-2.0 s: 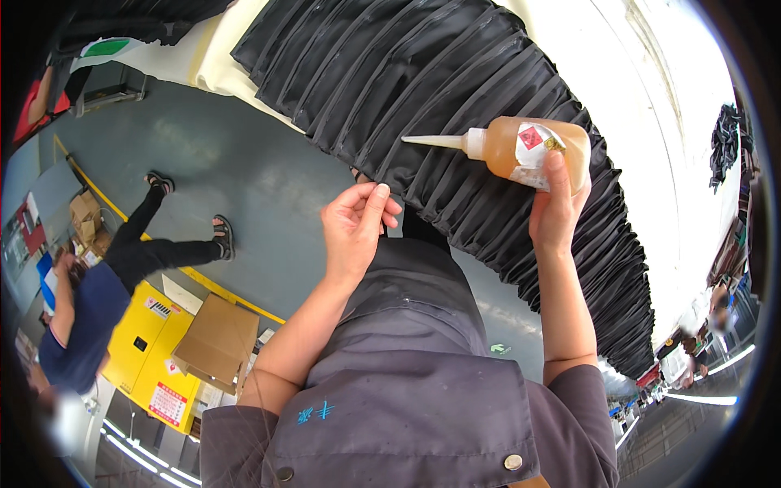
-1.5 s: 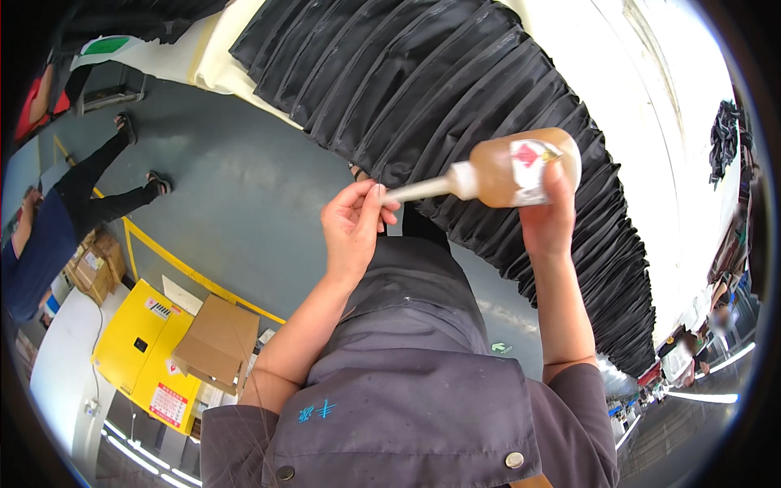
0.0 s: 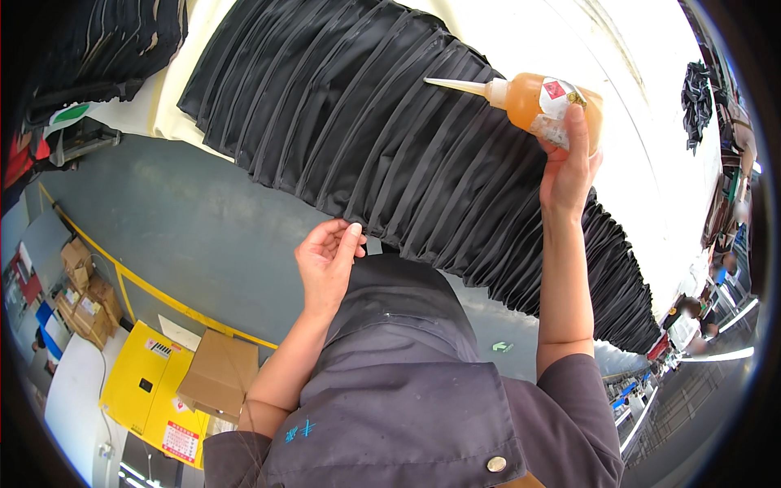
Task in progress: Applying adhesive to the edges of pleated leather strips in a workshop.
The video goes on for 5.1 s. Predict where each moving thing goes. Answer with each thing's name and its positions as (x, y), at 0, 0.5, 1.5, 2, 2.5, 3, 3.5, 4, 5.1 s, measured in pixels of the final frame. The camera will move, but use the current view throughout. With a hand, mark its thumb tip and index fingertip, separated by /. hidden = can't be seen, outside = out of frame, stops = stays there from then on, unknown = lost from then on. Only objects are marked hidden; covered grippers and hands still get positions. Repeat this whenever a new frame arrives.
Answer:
amber glue squeeze bottle with white nozzle: (544, 107) (510, 132) (540, 162) (575, 111) (565, 103) (555, 117) (525, 141) (496, 182) (596, 120)
left hand: (355, 227)/(355, 226) (355, 227)/(355, 226) (355, 229)/(358, 229) (374, 240)/(375, 244) (372, 237)/(374, 241) (372, 237)/(375, 241) (373, 237)/(376, 241) (373, 237)/(377, 241) (387, 246)/(387, 249)
right hand: (578, 106)/(568, 94) (543, 131)/(535, 111) (588, 163)/(555, 137) (610, 118)/(600, 102) (596, 106)/(590, 93) (588, 119)/(578, 101) (558, 140)/(550, 119) (520, 181)/(519, 156) (633, 137)/(619, 116)

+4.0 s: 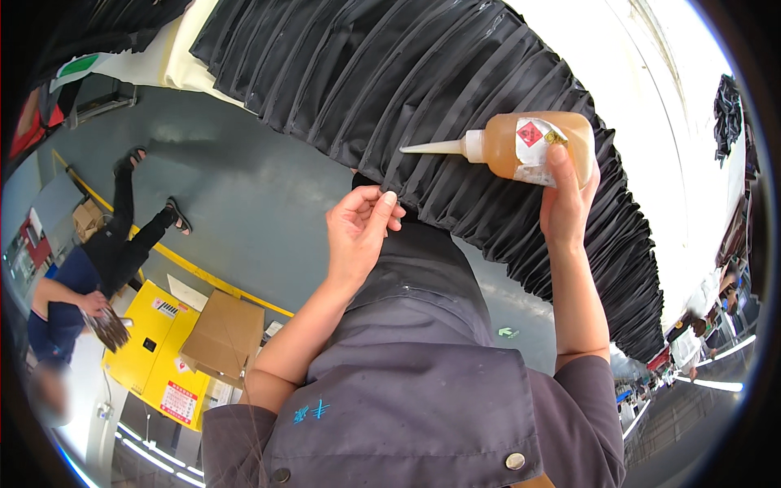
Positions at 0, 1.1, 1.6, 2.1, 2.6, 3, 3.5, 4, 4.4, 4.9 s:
amber glue squeeze bottle with white nozzle: (528, 148) (635, 101) (603, 90) (643, 120) (633, 85) (627, 87) (610, 101) (575, 129) (547, 157) (615, 166)
left hand: (390, 195)/(395, 200) (404, 207)/(404, 211) (406, 208)/(404, 212) (405, 206)/(403, 213) (404, 204)/(403, 213) (406, 206)/(403, 214) (405, 208)/(404, 215) (406, 206)/(406, 215) (407, 205)/(408, 213) (403, 210)/(408, 214)
right hand: (555, 148)/(554, 124) (672, 124)/(657, 102) (636, 103)/(627, 84) (673, 136)/(645, 103) (664, 95)/(655, 77) (657, 94)/(650, 77) (644, 107)/(635, 88) (608, 131)/(600, 111) (574, 159)/(573, 131) (643, 167)/(613, 134)

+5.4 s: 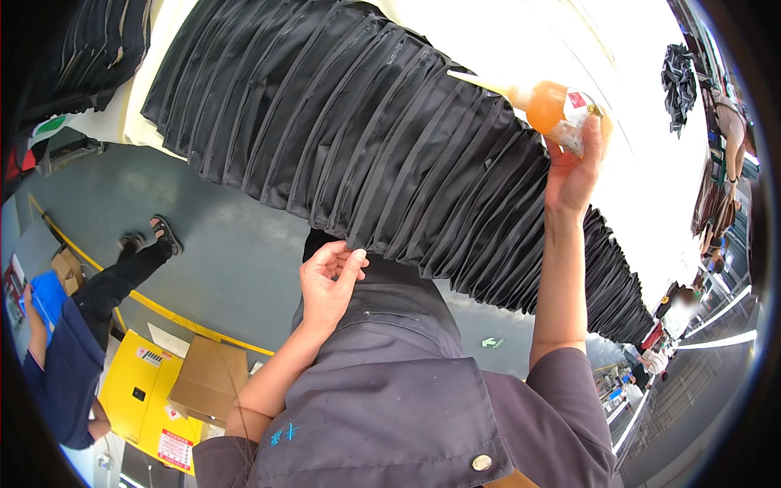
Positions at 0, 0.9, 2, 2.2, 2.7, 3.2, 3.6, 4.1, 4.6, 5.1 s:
amber glue squeeze bottle with white nozzle: (559, 113) (521, 140) (576, 154) (575, 137) (563, 119) (545, 139) (525, 165) (491, 203) (599, 214) (628, 188)
left hand: (361, 254)/(359, 247) (360, 252)/(361, 248) (375, 262)/(373, 257) (379, 259)/(379, 260) (375, 255)/(373, 263) (376, 254)/(376, 261) (376, 255)/(377, 262) (378, 255)/(378, 262) (387, 265)/(389, 258) (398, 256)/(397, 254)
right hand: (598, 122)/(589, 104) (553, 138)/(547, 120) (604, 165)/(577, 140) (614, 150)/(600, 130) (595, 122)/(585, 107) (575, 139)/(566, 120) (554, 163)/(547, 142) (514, 204)/(514, 176) (605, 217)/(588, 193) (646, 204)/(632, 177)

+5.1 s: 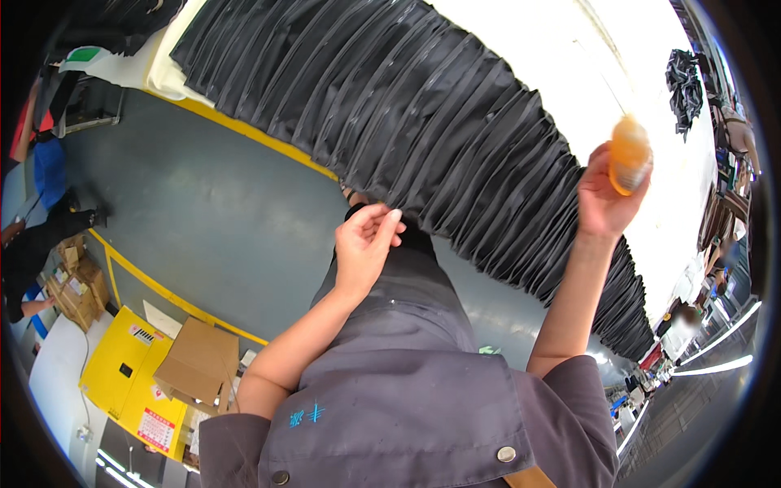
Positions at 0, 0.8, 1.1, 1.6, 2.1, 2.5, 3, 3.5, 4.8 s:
amber glue squeeze bottle with white nozzle: (628, 155) (565, 107) (561, 107) (537, 134) (505, 170) (520, 178) (582, 122) (575, 111) (515, 191)
right hand: (647, 170)/(632, 144) (592, 107)/(583, 95) (587, 107)/(580, 93) (564, 133)/(556, 117) (529, 167)/(528, 147) (561, 163)/(531, 146) (614, 131)/(605, 115) (602, 113)/(596, 101) (550, 183)/(533, 160)

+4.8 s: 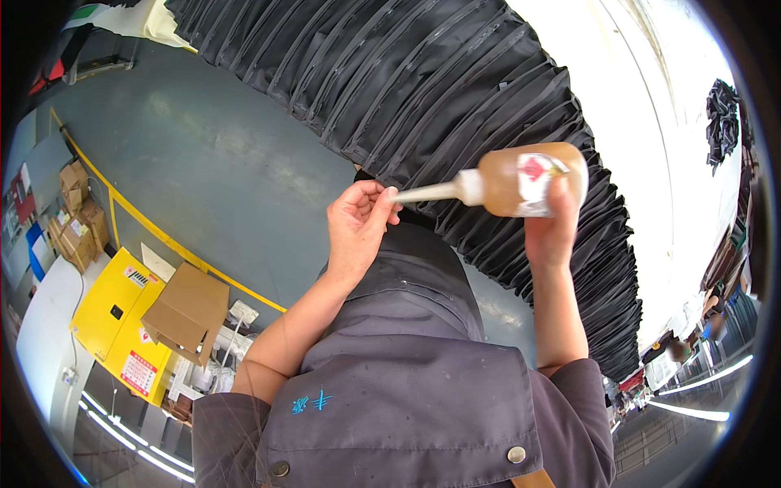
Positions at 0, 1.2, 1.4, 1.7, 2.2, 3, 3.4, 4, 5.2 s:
amber glue squeeze bottle with white nozzle: (522, 181) (614, 132) (607, 133) (588, 144) (551, 171) (647, 186) (638, 152) (622, 153) (536, 212)
left hand: (391, 192)/(391, 193) (400, 209)/(401, 206) (403, 210)/(402, 206) (403, 208)/(406, 205) (404, 207)/(406, 206) (413, 226)/(415, 220) (415, 218)/(408, 221) (417, 217)/(411, 224) (421, 215)/(416, 221)
right hand: (565, 180)/(550, 150) (642, 145)/(635, 127) (636, 143)/(629, 125) (618, 151)/(610, 131) (581, 176)/(576, 151) (662, 200)/(647, 174) (665, 171)/(658, 151) (650, 163)/(642, 144) (567, 219)/(562, 190)

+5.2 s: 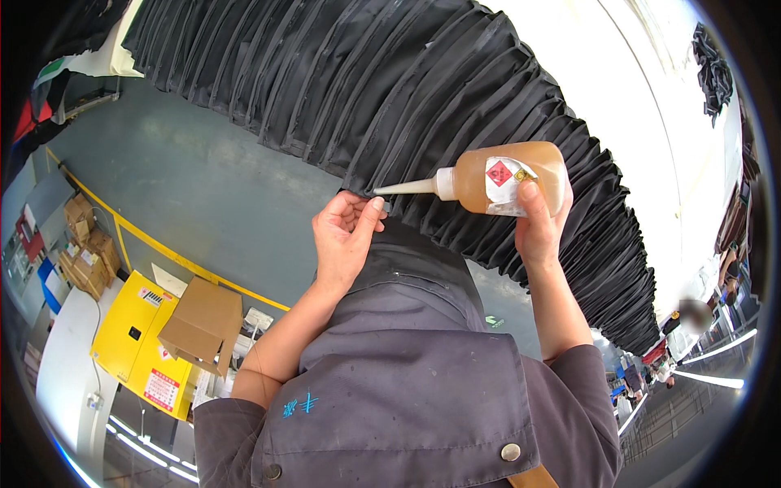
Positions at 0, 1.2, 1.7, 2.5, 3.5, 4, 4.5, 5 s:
amber glue squeeze bottle with white nozzle: (500, 179) (592, 118) (553, 139) (539, 155) (621, 146) (608, 135) (581, 144) (547, 170)
left hand: (379, 200)/(376, 207) (388, 215)/(392, 212) (386, 214)/(393, 213) (383, 214)/(391, 212) (411, 228)/(407, 226) (402, 223)/(402, 229) stops
right hand: (535, 182)/(530, 151) (624, 125)/(614, 106) (582, 142)/(578, 121) (569, 157)/(566, 132) (655, 165)/(647, 141) (638, 147)/(630, 123) (608, 150)/(604, 129) (571, 172)/(573, 150)

